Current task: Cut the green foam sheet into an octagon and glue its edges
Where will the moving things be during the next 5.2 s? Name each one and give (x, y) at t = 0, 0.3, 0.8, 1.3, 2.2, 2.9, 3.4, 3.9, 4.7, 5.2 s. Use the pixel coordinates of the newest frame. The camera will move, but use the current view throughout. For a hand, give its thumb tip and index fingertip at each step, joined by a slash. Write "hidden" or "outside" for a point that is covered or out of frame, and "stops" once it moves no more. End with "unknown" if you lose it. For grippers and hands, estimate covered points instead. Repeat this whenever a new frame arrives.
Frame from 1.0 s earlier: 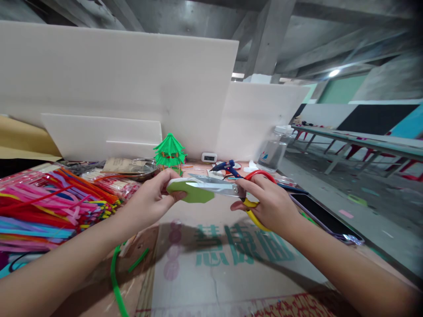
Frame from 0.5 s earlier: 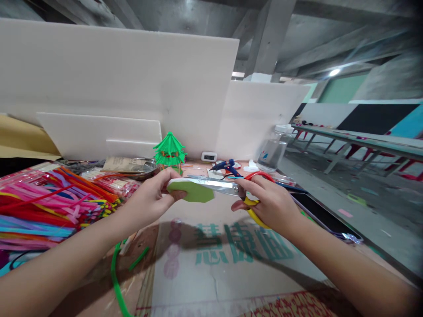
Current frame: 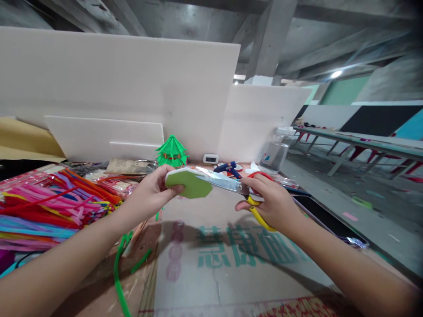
green octagonal foam piece: (189, 183) (189, 184) (191, 187) (191, 188) (191, 190) (190, 188) (191, 191) (190, 188) (189, 191) (187, 192)
left hand: (184, 185)/(179, 179) (183, 185)/(177, 181) (185, 188)/(177, 185) (185, 189)/(177, 185) (186, 191)/(178, 187) (184, 189)/(177, 185) (185, 191)/(178, 188) (184, 189)/(178, 186) (181, 191)/(179, 189) (180, 192)/(179, 190)
right hand: (235, 208)/(238, 184) (235, 206)/(237, 183) (234, 203)/(238, 183) (234, 204)/(240, 190) (235, 205)/(240, 188) (233, 205)/(239, 189) (233, 204)/(241, 192) (233, 210)/(238, 191) stops

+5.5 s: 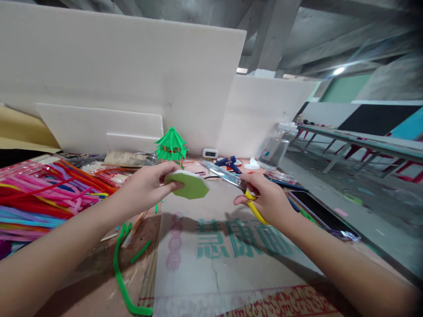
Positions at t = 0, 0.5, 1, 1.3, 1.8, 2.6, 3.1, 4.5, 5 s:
scissors with red and yellow handles: (243, 185) (239, 188) (239, 189) (239, 189) (243, 186) (240, 190) (243, 190) (235, 195) (232, 196)
right hand: (232, 200)/(238, 183) (230, 204)/(234, 187) (230, 204)/(234, 185) (230, 205)/(235, 186) (232, 203)/(237, 185) (232, 202)/(235, 183) (235, 198)/(240, 183) (225, 204)/(229, 194) (224, 205)/(228, 195)

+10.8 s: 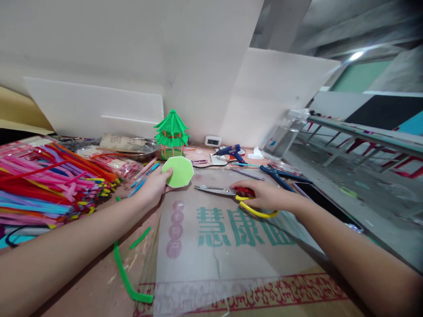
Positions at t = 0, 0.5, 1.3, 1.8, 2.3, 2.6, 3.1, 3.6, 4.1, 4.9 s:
green octagonal foam piece: (178, 172) (179, 172) (182, 173) (192, 174) (202, 195) (202, 195) (197, 189) (197, 189) (197, 189) (199, 193)
left hand: (175, 169)/(177, 165) (177, 170)/(178, 165) (180, 169)/(180, 167) (189, 175)/(185, 170) (201, 194)/(201, 189) (193, 180)/(192, 193) (186, 174)/(186, 186) (187, 174)/(189, 183) (187, 173)/(189, 184) (196, 183)/(194, 186)
right hand: (242, 202)/(230, 190) (209, 197)/(206, 189) (212, 211)/(216, 220) (218, 186)/(213, 176) (201, 198)/(205, 190) (217, 176)/(213, 185) (225, 180)/(224, 188) (217, 177)/(217, 178) (225, 183)/(226, 177) (214, 177)/(217, 190)

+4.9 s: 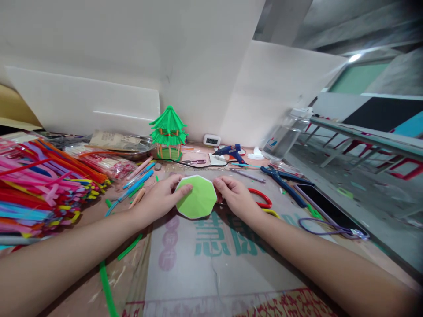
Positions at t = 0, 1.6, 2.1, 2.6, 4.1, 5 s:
green octagonal foam piece: (196, 196) (193, 188) (191, 188) (192, 187) (193, 183) (195, 187)
scissors with red and yellow handles: (243, 203) (243, 203) (243, 203) (243, 203) (240, 191) (239, 193)
left hand: (193, 185)/(191, 188) (190, 188)/(185, 182) (189, 188)/(185, 182) (190, 182)/(187, 180) (189, 186)/(189, 176) (190, 193)/(190, 186)

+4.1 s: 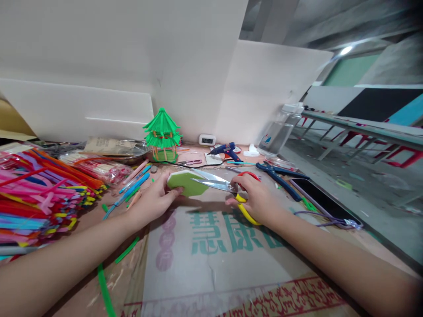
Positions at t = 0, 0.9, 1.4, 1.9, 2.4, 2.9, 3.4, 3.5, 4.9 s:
left hand: (184, 186)/(184, 177) (185, 193)/(185, 187) (185, 192)/(183, 189) (186, 189)/(184, 182) (185, 191)/(185, 183) (185, 193)/(185, 185) (186, 189)/(185, 179) stops

